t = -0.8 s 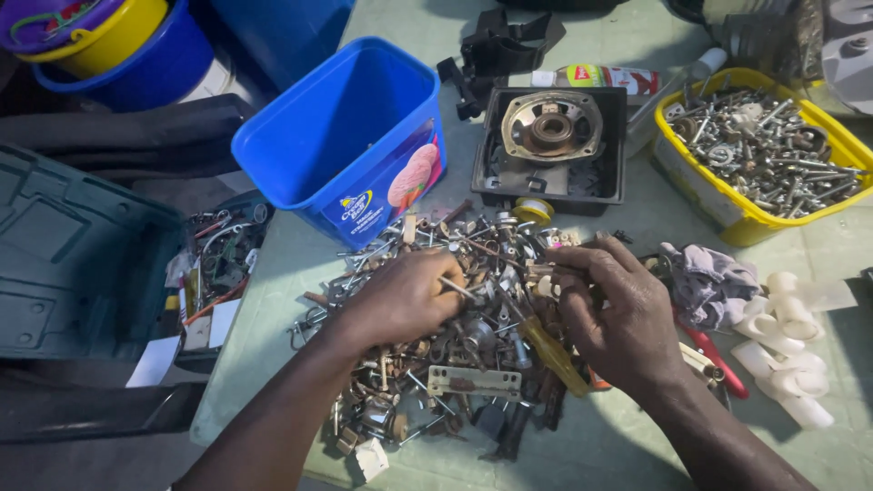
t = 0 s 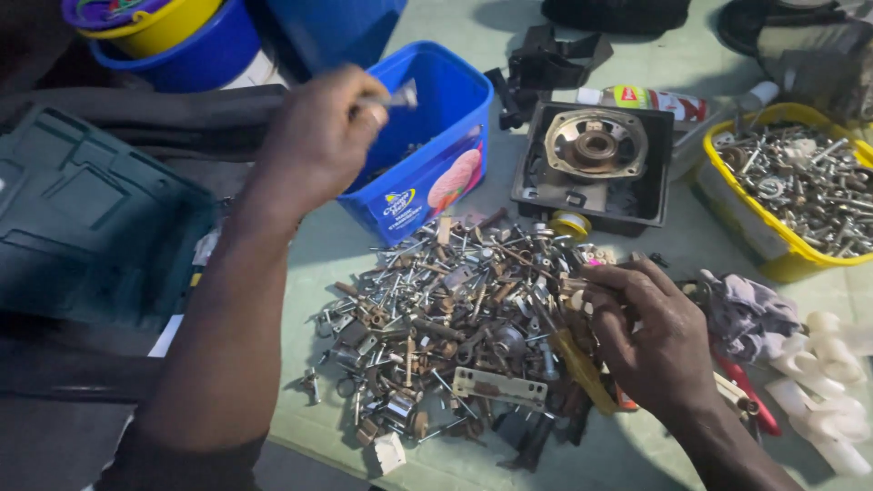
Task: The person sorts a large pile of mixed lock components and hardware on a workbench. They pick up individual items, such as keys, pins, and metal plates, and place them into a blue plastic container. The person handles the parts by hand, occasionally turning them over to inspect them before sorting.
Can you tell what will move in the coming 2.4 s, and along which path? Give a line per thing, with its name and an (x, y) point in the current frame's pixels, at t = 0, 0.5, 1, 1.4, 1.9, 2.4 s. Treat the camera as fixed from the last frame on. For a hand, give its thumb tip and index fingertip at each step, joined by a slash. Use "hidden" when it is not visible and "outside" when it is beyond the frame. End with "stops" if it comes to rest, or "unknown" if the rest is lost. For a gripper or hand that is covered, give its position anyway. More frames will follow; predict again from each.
screwdriver with translucent yellow handle: (572, 355) (572, 355) (572, 355) (582, 339) (673, 303) (659, 298)
left hand: (378, 112)/(385, 96) (462, 276)/(467, 255) (504, 304)/(518, 275) (548, 302)/(550, 297) (569, 319)/(590, 286) (537, 321)/(549, 340)
right hand: (605, 298)/(588, 276) (604, 297)/(587, 277) (639, 287)/(608, 271) (556, 358)/(574, 333) (676, 278)/(711, 263) (641, 310)/(647, 288)

